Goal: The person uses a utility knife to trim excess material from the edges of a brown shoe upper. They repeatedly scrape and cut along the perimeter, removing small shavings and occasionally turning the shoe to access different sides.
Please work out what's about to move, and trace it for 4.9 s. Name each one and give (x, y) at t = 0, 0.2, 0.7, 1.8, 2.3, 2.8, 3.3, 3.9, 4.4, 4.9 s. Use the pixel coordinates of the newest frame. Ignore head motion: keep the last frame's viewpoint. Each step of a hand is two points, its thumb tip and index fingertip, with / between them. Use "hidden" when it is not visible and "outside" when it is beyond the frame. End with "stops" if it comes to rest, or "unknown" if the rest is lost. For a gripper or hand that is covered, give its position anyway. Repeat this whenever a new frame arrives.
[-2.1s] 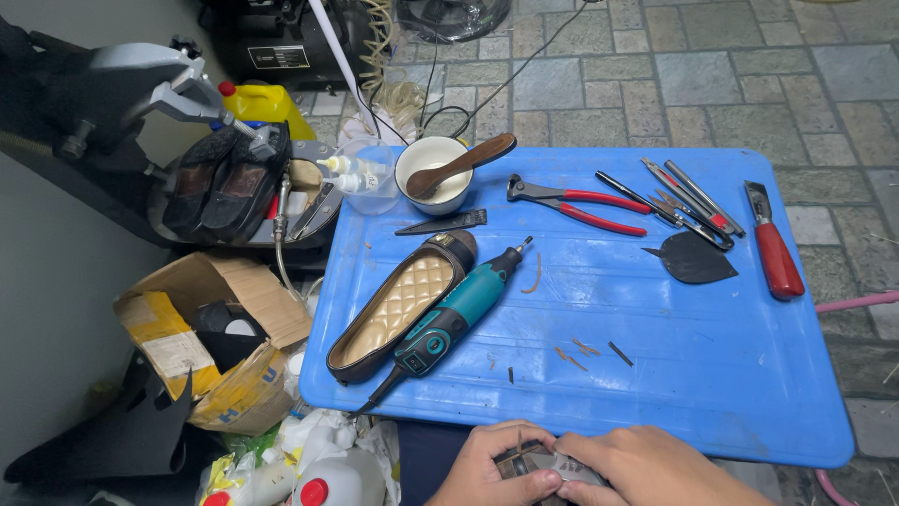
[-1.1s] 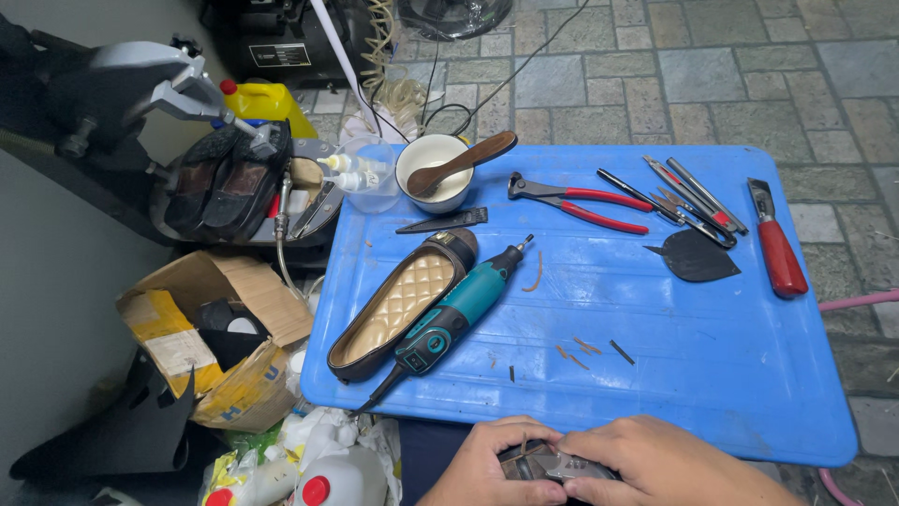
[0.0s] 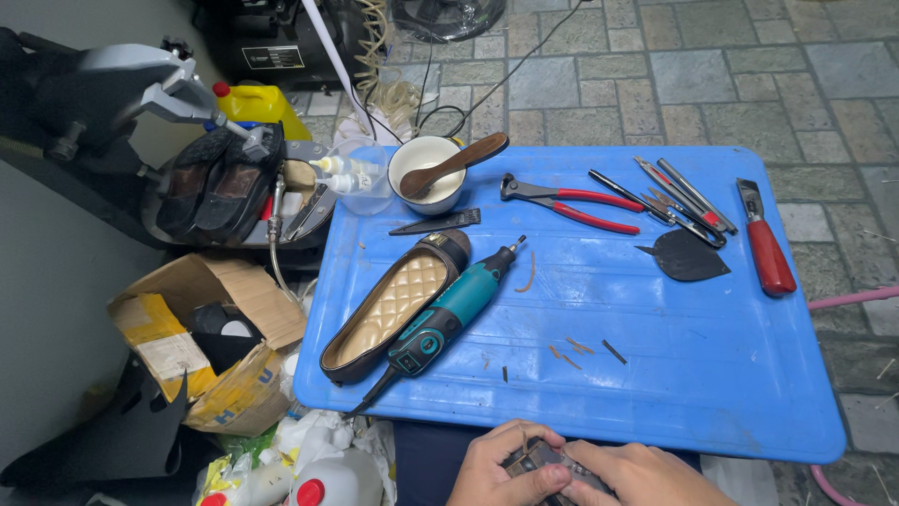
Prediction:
brown ballet flat shoe: (542, 468) (540, 469) (541, 468) (539, 480) (544, 477) (518, 446) (509, 450) (532, 402) (582, 329) (565, 326)
metal utility knife: (582, 474) (579, 470) (580, 468) (584, 469) (602, 463) (581, 435) (576, 447) (639, 383) (649, 264) (651, 291)
left hand: (559, 471)/(557, 446) (559, 485)/(559, 447) (559, 489)/(564, 450) (534, 454)/(551, 440) (544, 457)/(549, 454) (512, 419)/(515, 414) (517, 389)/(512, 397) (438, 386)/(461, 391) (520, 333)/(516, 343) (502, 308)/(503, 315)
right hand: (569, 488)/(553, 451) (578, 491)/(562, 464) (566, 491)/(555, 468) (571, 487)/(569, 459) (620, 485)/(614, 471) (561, 429)/(576, 442) (543, 452)/(569, 450) (635, 379)/(640, 374) (644, 286)/(612, 255) (638, 291)/(644, 287)

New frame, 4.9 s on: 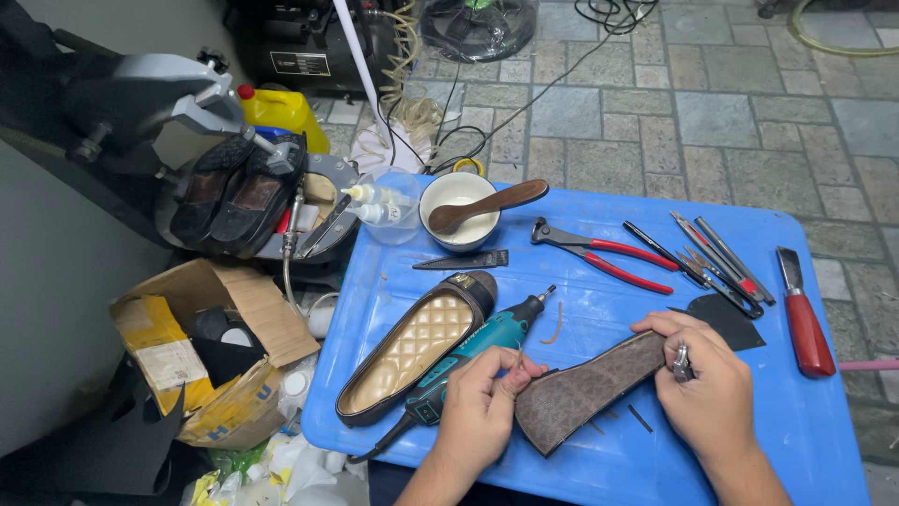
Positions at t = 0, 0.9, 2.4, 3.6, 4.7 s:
brown ballet flat shoe: (590, 391) (602, 379) (621, 397) (647, 379) (564, 456)
metal utility knife: (681, 361) (708, 393) (605, 430) (588, 425) (888, 492)
left hand: (526, 366)/(525, 374) (562, 418)/(544, 360) (581, 450)/(588, 384) (588, 454)/(574, 373) (473, 417)/(490, 405)
right hand: (667, 359)/(675, 358) (686, 372)/(711, 387) (616, 459)/(595, 413) (593, 448)/(567, 401) (870, 462)/(872, 478)

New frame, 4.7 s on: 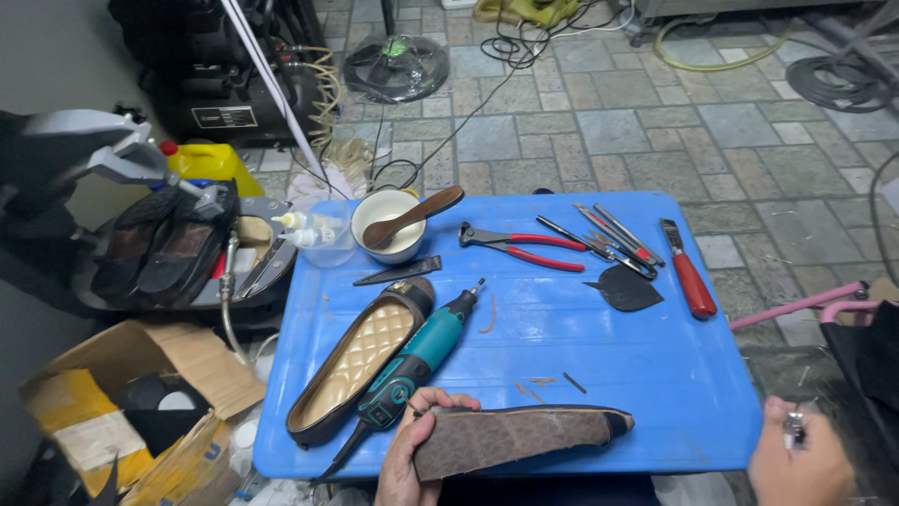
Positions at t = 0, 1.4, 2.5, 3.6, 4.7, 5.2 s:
brown ballet flat shoe: (517, 437) outside outside outside outside outside
metal utility knife: (795, 427) outside outside outside outside outside
left hand: (428, 413)/(445, 401) outside outside outside outside outside
right hand: (777, 404)/(782, 418) outside outside outside outside outside

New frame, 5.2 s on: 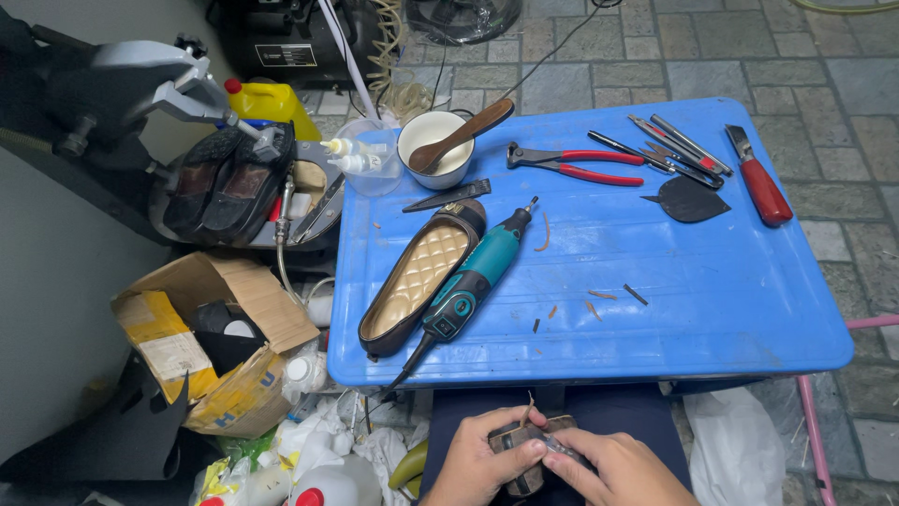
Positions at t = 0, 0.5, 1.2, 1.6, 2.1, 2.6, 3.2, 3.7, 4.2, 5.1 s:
brown ballet flat shoe: (528, 450) (509, 444) (515, 450) (528, 451) (513, 453) (513, 451) (523, 452) (514, 457) (515, 454) (525, 464)
metal utility knife: (565, 450) (551, 438) (553, 445) (566, 455) (553, 443) (541, 437) (548, 441) (549, 439) (545, 438) (563, 444)
left hand: (541, 447)/(543, 427) (522, 444)/(532, 418) (533, 443)/(533, 422) (541, 449)/(541, 426) (527, 457)/(533, 421) (530, 444)/(532, 421) (531, 444)/(531, 421) (521, 419)/(526, 417) (525, 411)/(522, 409) (527, 430)/(530, 407)
right hand: (551, 458)/(548, 444) (544, 455)/(538, 435) (544, 457)/(541, 432) (551, 461)/(548, 443) (550, 461)/(539, 438) (546, 457)/(539, 428) (545, 459)/(551, 430) (545, 453)/(552, 432) stops

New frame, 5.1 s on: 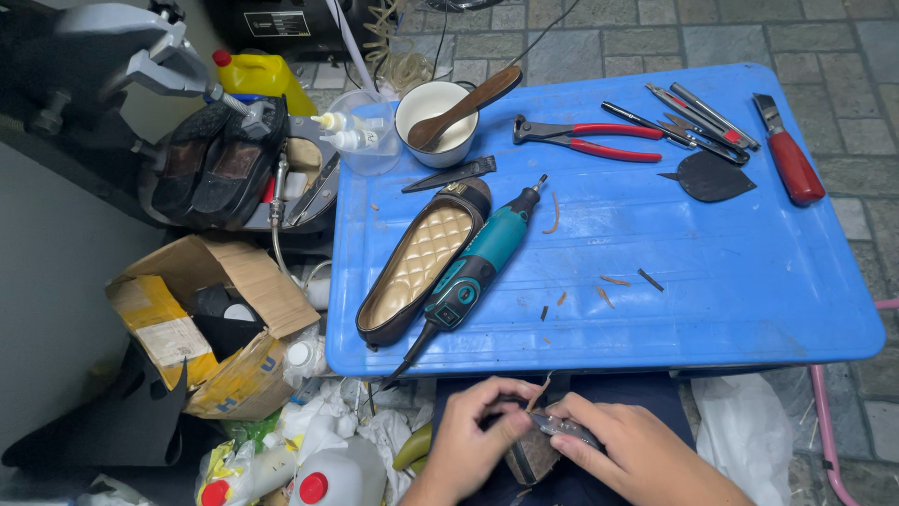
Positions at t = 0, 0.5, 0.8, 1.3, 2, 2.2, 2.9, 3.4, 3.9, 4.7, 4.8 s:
brown ballet flat shoe: (528, 448) (528, 449) (532, 449) (541, 447) (526, 432) (518, 432) (522, 442) (528, 443) (535, 443) (515, 443) (515, 442)
metal utility knife: (567, 429) (562, 446) (560, 451) (565, 465) (559, 455) (554, 446) (552, 440) (551, 448) (555, 455) (548, 444) (548, 442)
left hand: (530, 415)/(533, 391) (537, 454)/(543, 421) (536, 460)/(542, 428) (541, 465)/(544, 432) (522, 474)/(529, 410) (529, 464)/(534, 407) (532, 451)/(538, 409) (531, 448)/(536, 417) (535, 451)/(538, 420) (521, 456)/(532, 407) (523, 458)/(534, 405)
right hand: (559, 443)/(559, 422) (545, 461)/(540, 433) (546, 468)/(546, 445) (553, 477)/(555, 457) (555, 470)/(551, 440) (545, 465)/(541, 434) (537, 455)/(544, 439) (542, 462)/(536, 420) (546, 462)/(555, 440) (547, 464)/(543, 438) (544, 459)/(541, 436)

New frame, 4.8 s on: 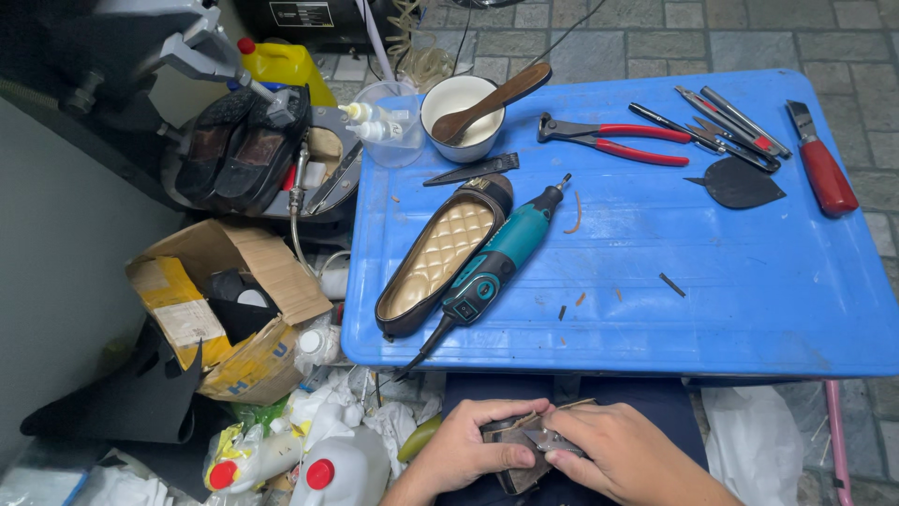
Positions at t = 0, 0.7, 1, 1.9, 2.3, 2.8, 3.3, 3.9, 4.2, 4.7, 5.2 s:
brown ballet flat shoe: (525, 443) (537, 442) (538, 442) (539, 434) (542, 430) (544, 433) (656, 444) (663, 271) (647, 250) stops
metal utility knife: (559, 444) (557, 448) (554, 449) (589, 450) (578, 459) (576, 475) outside (794, 314) (807, 323) (703, 355) (702, 350)
left hand: (534, 460)/(546, 406) (538, 450)/(547, 418) (540, 448)/(547, 418) (524, 397)/(520, 399) (518, 388)/(519, 392) (516, 392)/(517, 403) outside (689, 359)/(676, 338) (681, 334)/(660, 317) (665, 329)/(659, 314) (661, 332)/(658, 315)
right hand: (554, 462)/(551, 438) (550, 460)/(546, 419) (549, 459)/(544, 412) (562, 484)/(566, 428) (550, 487)/(542, 422) (546, 479)/(551, 434) (759, 476)/(737, 464) (743, 361)/(740, 330) (761, 334)/(784, 295) (713, 372)/(717, 349) (715, 371)/(716, 341)

